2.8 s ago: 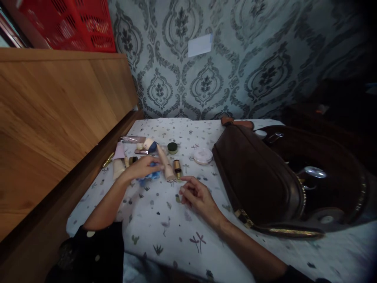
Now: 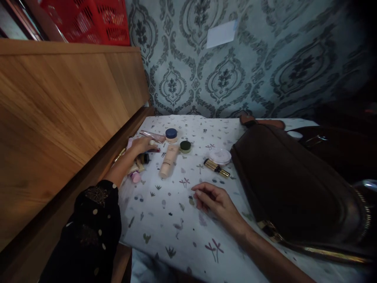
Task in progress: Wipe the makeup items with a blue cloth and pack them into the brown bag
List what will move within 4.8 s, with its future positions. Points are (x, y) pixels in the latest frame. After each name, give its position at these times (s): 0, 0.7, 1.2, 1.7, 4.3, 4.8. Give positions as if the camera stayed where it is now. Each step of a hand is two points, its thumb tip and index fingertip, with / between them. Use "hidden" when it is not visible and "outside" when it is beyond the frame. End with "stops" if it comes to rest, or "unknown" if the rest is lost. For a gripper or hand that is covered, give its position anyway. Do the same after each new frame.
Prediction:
blue cloth: hidden hidden (141, 148) (132, 150) hidden hidden
beige foundation tube: (169, 160) (171, 160) (182, 160) stops
white and purple tube with pink cap: (135, 176) (135, 176) (135, 176) (135, 176) (175, 185) (172, 180)
left hand: (154, 144)/(152, 141) (176, 160)/(169, 153) (141, 141)/(140, 141) (137, 144)/(136, 142) unknown
right hand: (192, 189)/(191, 192) (194, 190)/(192, 191) (192, 190)/(190, 191) (192, 190)/(191, 192) (192, 194)/(194, 183) (192, 196)/(189, 189)

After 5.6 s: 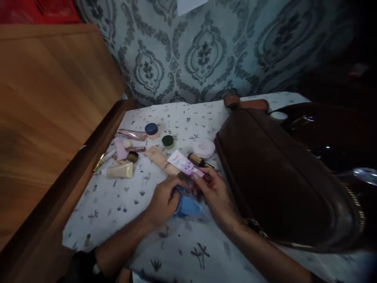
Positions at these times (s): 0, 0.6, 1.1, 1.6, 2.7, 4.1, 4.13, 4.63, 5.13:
blue cloth: (187, 206) (149, 170) (160, 179) (121, 166) (147, 172) (131, 174) (131, 174) (130, 175) (166, 180)
pale gold tube with white cap: (118, 171) (118, 171) (118, 171) (118, 171) (118, 171) (141, 178) (140, 178) (143, 182) (176, 197)
small flat bottle with black cap: (132, 157) (138, 158) (145, 159) (137, 153) (152, 165) (156, 169) (156, 169) (156, 169) hidden
long pale pink tube: (120, 149) (120, 149) (120, 149) (120, 149) (134, 152) stops
left hand: (177, 192)/(186, 191) (137, 164)/(141, 154) (146, 176)/(159, 169) (114, 158)/(121, 150) (142, 165)/(153, 157) (128, 164)/(128, 171) (128, 164)/(128, 171) (131, 158)/(131, 167) (160, 165)/(164, 164)
right hand: (192, 172)/(195, 171) (189, 183)/(189, 175) (191, 179)/(192, 170) (192, 182)/(190, 172) (191, 183)/(190, 172) (190, 183)/(189, 172) (191, 183)/(189, 172) (190, 185)/(186, 179) (168, 195)/(168, 189)

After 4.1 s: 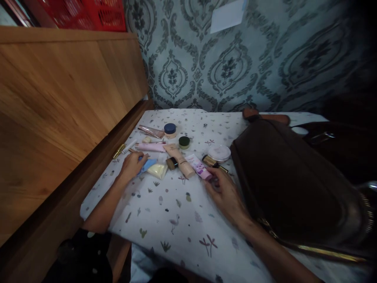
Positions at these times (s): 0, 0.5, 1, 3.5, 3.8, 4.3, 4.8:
blue cloth: (148, 164) (149, 164) (187, 171) hidden (188, 170) (201, 181) (193, 180)
pale gold tube with white cap: (156, 170) (161, 173) (195, 188) (230, 170) (238, 183) (227, 187) (215, 189)
left hand: (147, 155)/(146, 162) (153, 149)/(150, 158) (184, 156)/(185, 158) unknown
right hand: (206, 180)/(204, 171) (206, 180)/(203, 175) (186, 184)/(184, 182) (212, 178)/(214, 167) (220, 173)/(211, 173) (200, 190)/(197, 185) (194, 194)/(196, 177)

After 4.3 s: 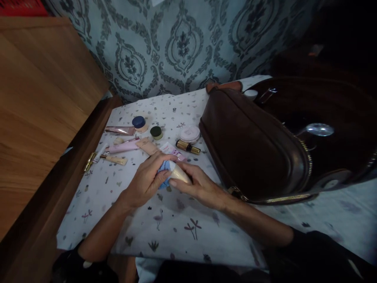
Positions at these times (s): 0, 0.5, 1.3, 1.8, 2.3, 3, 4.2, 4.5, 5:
blue cloth: (166, 171) (162, 172) (151, 180) (149, 176) (151, 177) (149, 179) (211, 193) (327, 211) (239, 166)
pale gold tube with white cap: (178, 174) (176, 176) (178, 193) (176, 187) (177, 186) (174, 191) hidden hidden outside
left hand: (170, 169)/(178, 159) (169, 167)/(167, 171) (163, 191)/(166, 169) (160, 174)/(155, 172) (158, 173)/(163, 163) (157, 168)/(167, 161) (229, 162)/(219, 180) (308, 182)/(342, 168) (310, 202)/(345, 200)
right hand: (166, 181)/(167, 176) (168, 184)/(168, 166) (171, 171)/(162, 189) (171, 169)/(161, 187) (171, 175)/(163, 184) (169, 170)/(159, 182) unknown

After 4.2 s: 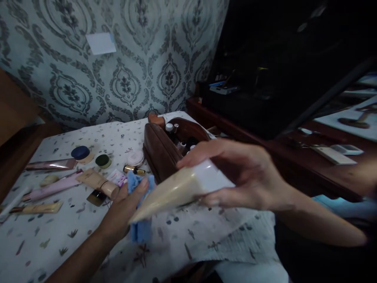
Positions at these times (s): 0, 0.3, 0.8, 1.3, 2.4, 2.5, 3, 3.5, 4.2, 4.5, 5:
blue cloth: (141, 208) (187, 197) (160, 180) (157, 182) (154, 187) stops
pale gold tube with white cap: (181, 189) (245, 139) (221, 155) (205, 161) stops
brown leather makeup bag: (172, 147) (172, 147) (186, 150) (184, 151) (183, 152) (182, 152) (184, 152) (183, 153) (184, 154) (186, 154) (188, 155)
left hand: (149, 180)/(149, 195) (180, 183)/(191, 172) (192, 194)/(205, 187) (189, 195)/(203, 188) (191, 198)/(202, 187) (192, 197)/(202, 187) (194, 196)/(202, 187) (192, 195)/(202, 187) (188, 195)/(202, 187) (192, 196)/(204, 188) (191, 195)/(202, 188)
right hand: (200, 202)/(191, 169) (243, 132)/(247, 118) (210, 149)/(220, 152) (203, 159)/(204, 157) (206, 160)/(208, 156) (205, 159)/(207, 155) (207, 155)/(205, 154) (196, 156)/(190, 151) (208, 159)/(201, 140) (211, 165)/(211, 143) (212, 167)/(214, 141)

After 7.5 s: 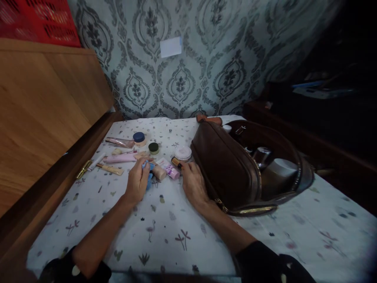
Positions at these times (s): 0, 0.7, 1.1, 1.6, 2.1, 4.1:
blue cloth: (149, 175) (165, 204) (165, 199) (143, 173) (141, 169) hidden
gold and black dropper bottle: (177, 164) (176, 187) (175, 186) (174, 187) (173, 182) (180, 192)
left hand: (147, 162)/(153, 160) (165, 178)/(170, 169) (166, 176)/(173, 177) (148, 176)/(148, 168) (147, 170)/(145, 171) unknown
right hand: (188, 171)/(178, 163) (167, 191)/(163, 178) (165, 193)/(166, 180) (172, 178)/(172, 174) (174, 174)/(173, 172) (183, 194)/(188, 193)

